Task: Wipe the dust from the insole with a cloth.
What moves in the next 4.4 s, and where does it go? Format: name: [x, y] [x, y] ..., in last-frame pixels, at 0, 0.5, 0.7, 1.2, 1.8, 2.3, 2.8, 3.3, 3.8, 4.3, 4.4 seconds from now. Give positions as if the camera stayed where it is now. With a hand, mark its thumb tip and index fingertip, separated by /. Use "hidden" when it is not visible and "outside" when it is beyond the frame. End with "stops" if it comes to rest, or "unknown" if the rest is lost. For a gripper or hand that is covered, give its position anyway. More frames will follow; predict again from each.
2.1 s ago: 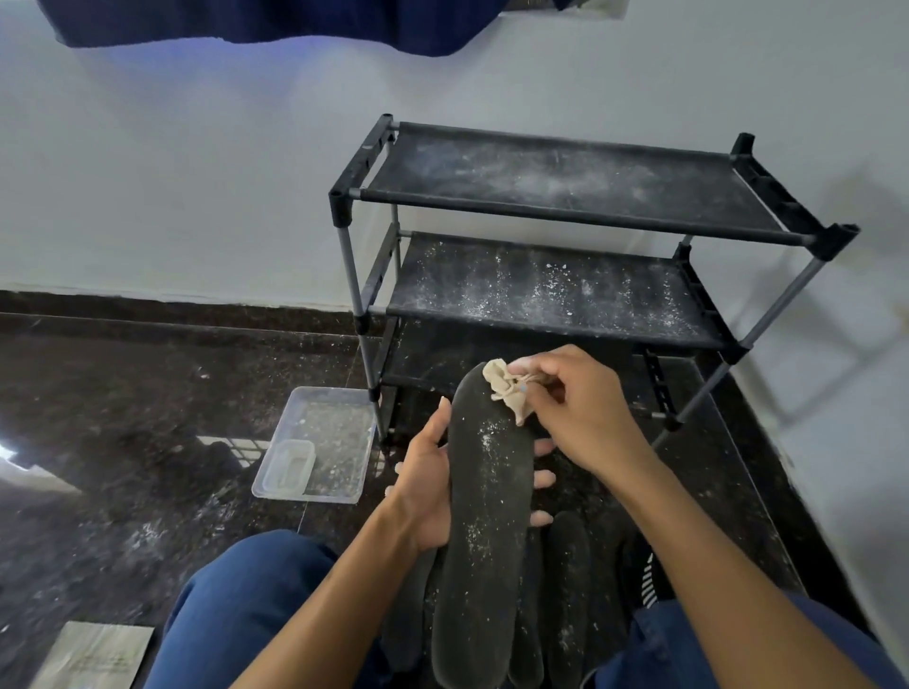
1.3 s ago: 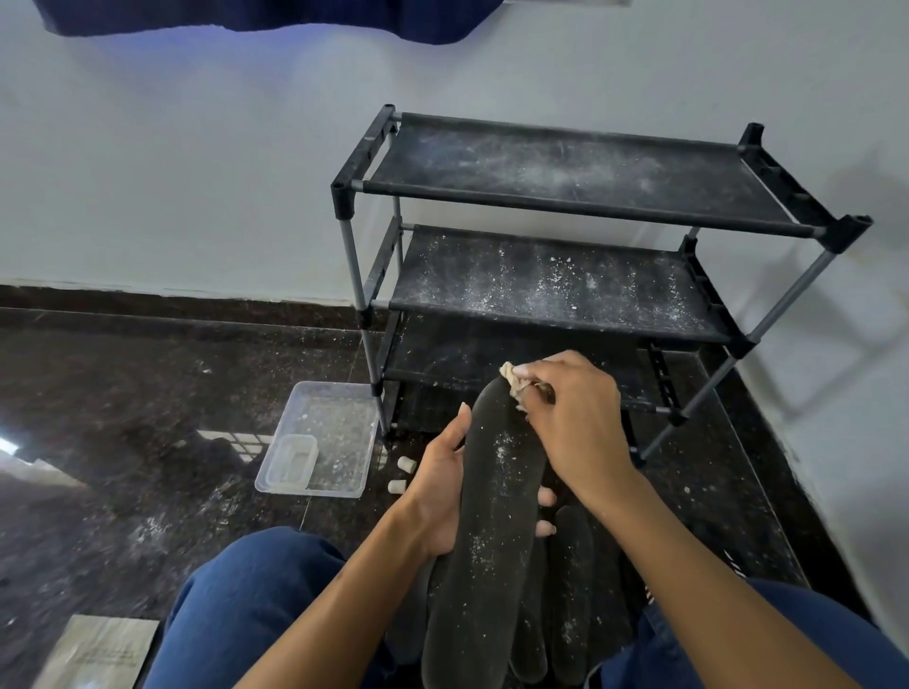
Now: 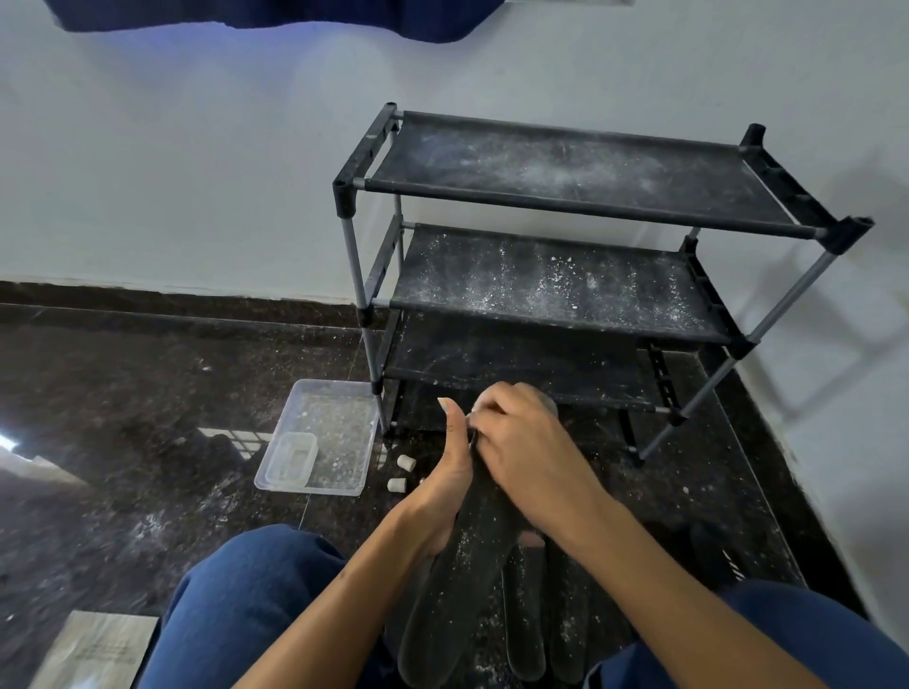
dark grey insole: [474, 547] [475, 537] [479, 526] [478, 514] [476, 515] [473, 519] [467, 507] [467, 498] [467, 493] [463, 507] [459, 507]
small crumpled beige cloth: [472, 422] [473, 411] [494, 395] [503, 387] [476, 409] [465, 438] [462, 441] [466, 417] [458, 433] [450, 469] [451, 469]
left hand: [462, 400]/[548, 444] [430, 391]/[528, 437] [422, 385]/[533, 428] [422, 382]/[529, 422] [426, 388]/[518, 425] [426, 386]/[515, 428] [425, 382]/[507, 430] [450, 390]/[509, 429] [447, 392]/[502, 434] [446, 391]/[493, 430] [441, 394]/[490, 428]
right hand: [473, 447]/[466, 434] [479, 428]/[467, 420] [503, 406]/[494, 407] [511, 391]/[495, 374] [475, 410]/[471, 408] [463, 435]/[462, 438] [469, 439]/[462, 437] [477, 420]/[466, 417] [465, 428]/[454, 427] [448, 466]/[445, 474] [452, 462]/[449, 468]

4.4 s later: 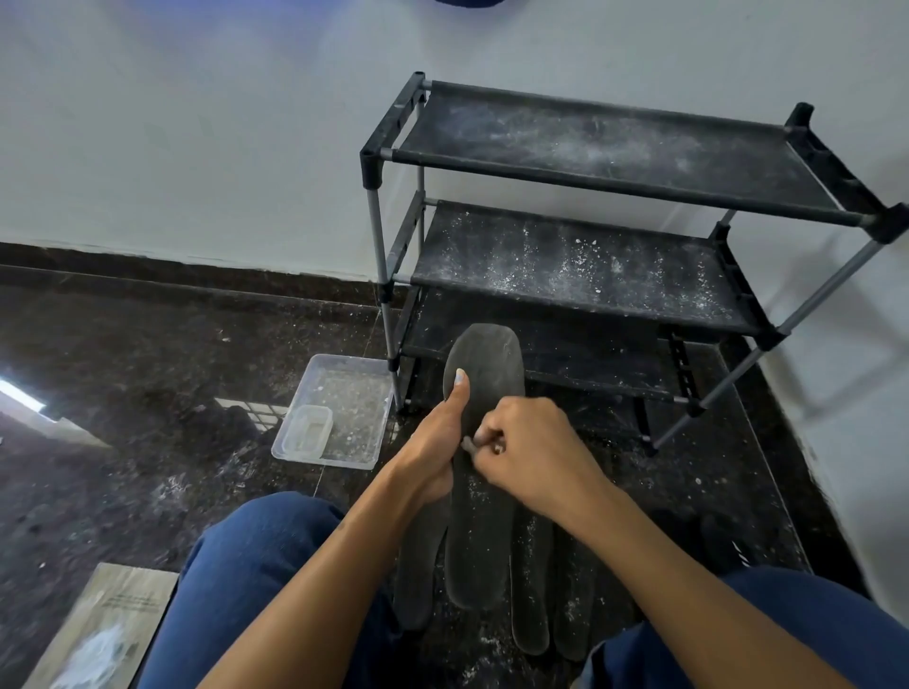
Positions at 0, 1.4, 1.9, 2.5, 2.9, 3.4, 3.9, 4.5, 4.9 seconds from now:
dark grey insole: [476, 483] [489, 485] [491, 504] [487, 503] [494, 517] [495, 524] [491, 524] [485, 503] [480, 507]
small crumpled beige cloth: [470, 445] [509, 348] [514, 384] [487, 409] [535, 364] [555, 371] [558, 373] [475, 422] [457, 421]
left hand: [462, 371]/[509, 408] [499, 402]/[516, 417] [507, 427]/[535, 434] [487, 447]/[517, 424] [498, 459]/[539, 416] [508, 468]/[553, 407] [506, 466]/[549, 409] [422, 353]/[528, 411] [414, 352]/[500, 410]
right hand: [472, 438]/[469, 444] [520, 358]/[514, 350] [515, 377]/[515, 379] [490, 411]/[477, 381] [543, 375]/[533, 365] [560, 366]/[560, 373] [564, 366]/[565, 375] [477, 416]/[470, 403] [465, 434]/[449, 417]

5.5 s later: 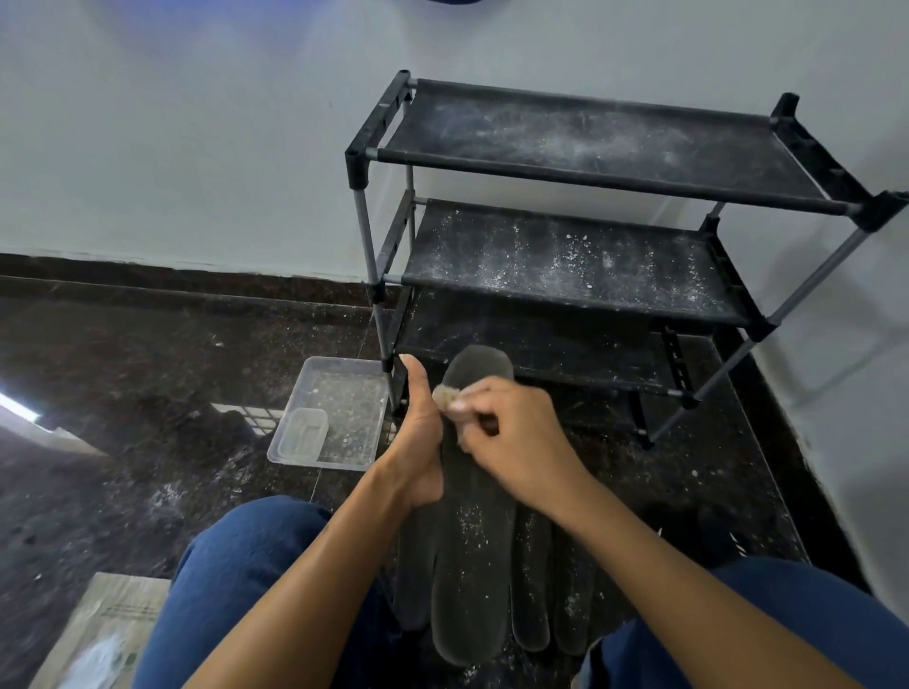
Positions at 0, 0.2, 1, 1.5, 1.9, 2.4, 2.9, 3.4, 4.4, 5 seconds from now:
dark grey insole: [476, 504] [471, 514] [477, 499] [471, 464] [473, 440] [476, 386] [475, 388] [469, 390] [470, 387] [468, 382]
small crumpled beige cloth: [447, 401] [464, 487] [479, 402] [466, 411] [474, 395] [465, 409] [464, 418] [460, 480] [467, 413] [474, 415]
left hand: [416, 349]/[510, 412] [409, 348]/[514, 393] [473, 394]/[501, 416] [470, 379]/[495, 410] [454, 366]/[493, 387] [469, 375]/[505, 397] [465, 370]/[502, 390] [452, 367]/[489, 381] [458, 371]/[494, 386] [455, 371]/[484, 390]
right hand: [462, 422]/[447, 408] [455, 474]/[449, 477] [492, 413]/[468, 398] [475, 426]/[458, 411] [486, 409]/[472, 399] [474, 419]/[462, 411] [472, 426]/[459, 420] [455, 474]/[463, 488] [482, 423]/[468, 412] [483, 411]/[476, 407]

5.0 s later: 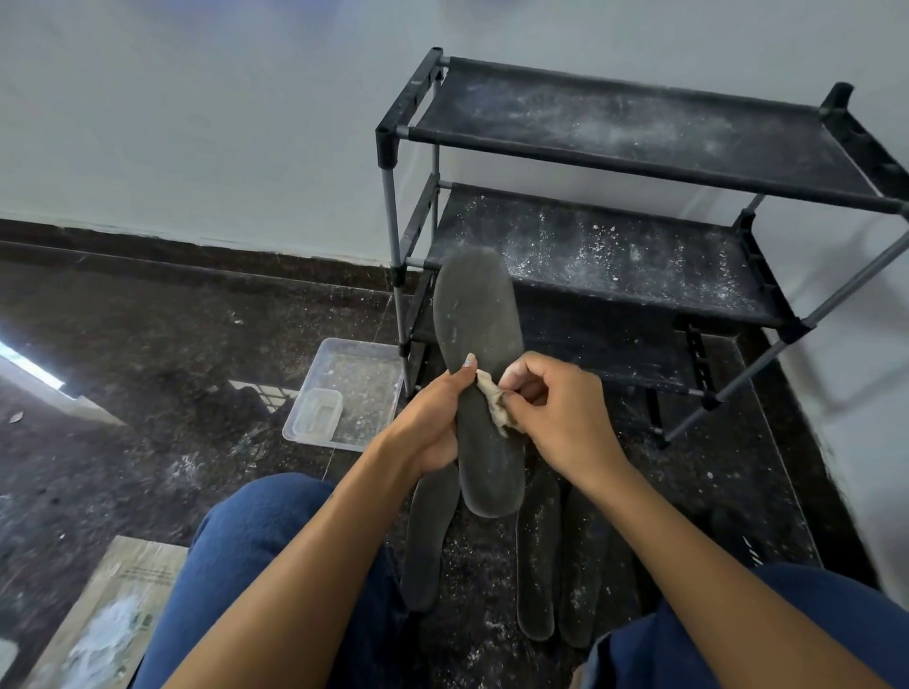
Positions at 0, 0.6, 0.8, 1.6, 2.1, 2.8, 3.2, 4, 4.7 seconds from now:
dark grey insole: [490, 369] [491, 382] [487, 379] [491, 382] [484, 409] [490, 366] [488, 365] [488, 381] [498, 387]
small crumpled beige cloth: [496, 402] [490, 415] [487, 442] [462, 465] [486, 387] [469, 438] [491, 419] [509, 379] [511, 371]
left hand: [478, 357]/[505, 378] [480, 361]/[514, 379] [470, 355]/[505, 371] [478, 357]/[508, 375] [484, 360]/[513, 390] [471, 350]/[500, 354] [465, 352]/[492, 352] [474, 358]/[501, 359] [486, 368]/[517, 371]
right hand: [505, 398]/[498, 395] [488, 420]/[487, 411] [484, 432]/[483, 431] [461, 462]/[461, 462] [495, 396]/[485, 376] [466, 445]/[469, 446] [493, 429]/[492, 422] [515, 380]/[506, 368] [522, 378]/[512, 367]

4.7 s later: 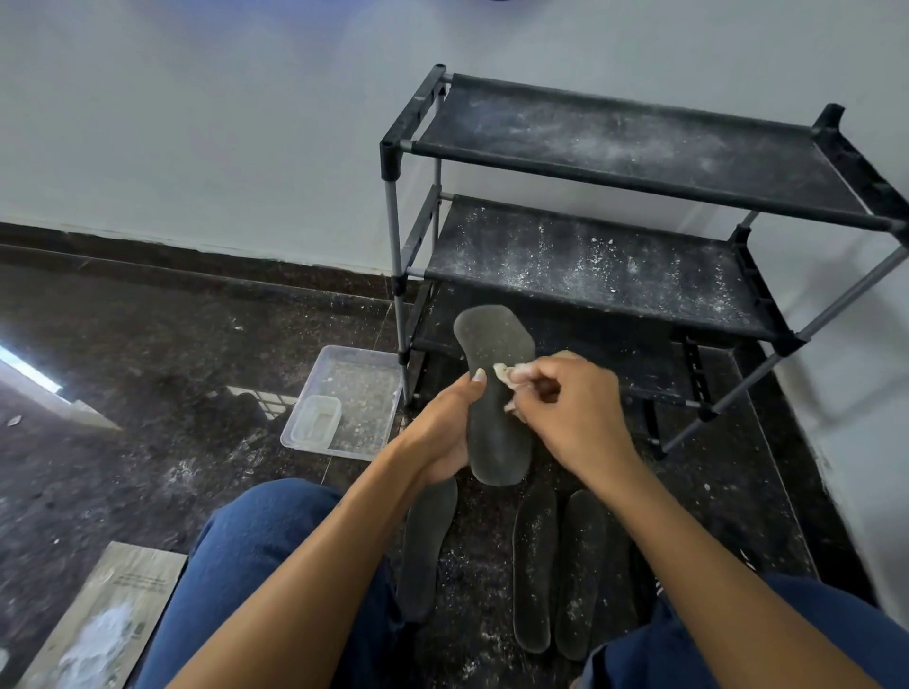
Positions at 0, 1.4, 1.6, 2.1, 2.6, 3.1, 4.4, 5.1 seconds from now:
dark grey insole: [496, 396] [501, 397] [476, 414] [496, 490] [486, 509] [498, 506] [500, 465] [487, 459]
small crumpled beige cloth: [508, 381] [504, 437] [507, 493] [541, 344] [457, 441] [488, 389] [518, 400] [497, 433]
left hand: [484, 378]/[514, 380] [477, 366]/[515, 386] [441, 328]/[497, 356] [458, 344]/[557, 395] [457, 344]/[520, 397] [478, 341]/[548, 392] [497, 381]/[520, 377] [485, 366]/[508, 372]
right hand: [519, 387]/[509, 377] [507, 433]/[498, 425] [508, 485]/[499, 480] [554, 347]/[542, 329] [464, 470]/[450, 458] [492, 401]/[475, 380] [523, 410]/[524, 413] [498, 436]/[494, 432]

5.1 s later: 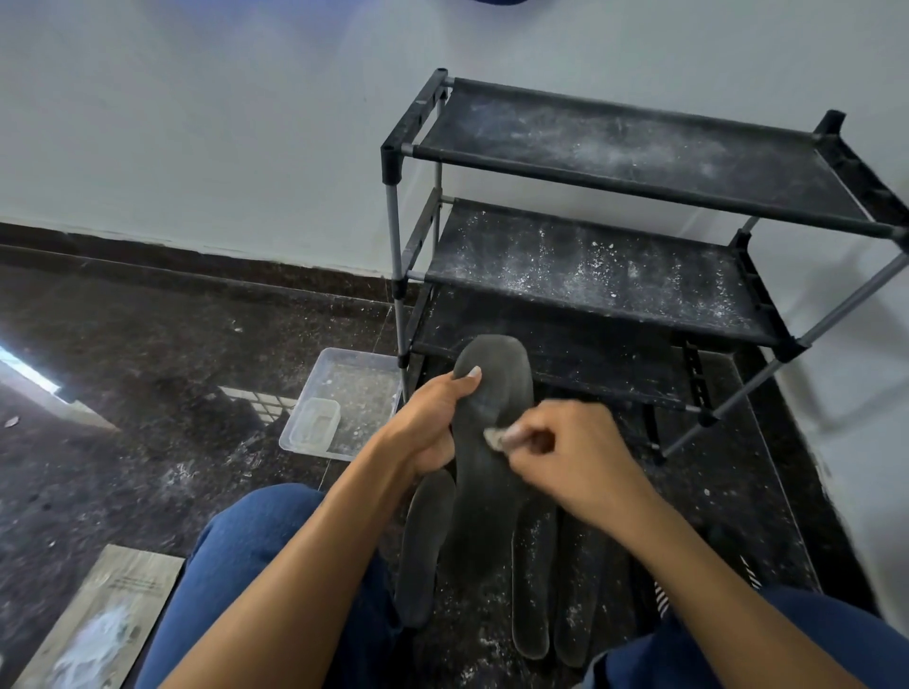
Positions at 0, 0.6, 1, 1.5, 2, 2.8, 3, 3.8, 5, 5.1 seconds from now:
dark grey insole: [487, 465] [507, 426] [486, 413] [480, 424] [491, 393] [469, 374] [480, 380] [502, 434] [484, 485] [476, 484]
small crumpled beige cloth: [497, 439] [530, 381] [499, 423] [491, 416] [478, 444] [536, 523] [504, 412] [504, 382] [483, 410] [472, 446]
left hand: [485, 371]/[508, 377] [504, 374]/[544, 395] [485, 368]/[521, 390] [483, 365]/[516, 387] [477, 366]/[520, 390] [453, 346]/[488, 357] [465, 357]/[505, 372] [468, 351]/[553, 397] [451, 354]/[532, 428] [437, 344]/[522, 413]
right hand: [498, 442]/[494, 438] [541, 388]/[532, 373] [508, 427]/[503, 427] [504, 427]/[496, 418] [484, 458]/[473, 450] [505, 509]/[520, 510] [519, 416]/[503, 407] [510, 388]/[500, 361] [494, 428]/[483, 415] [473, 464]/[468, 458]

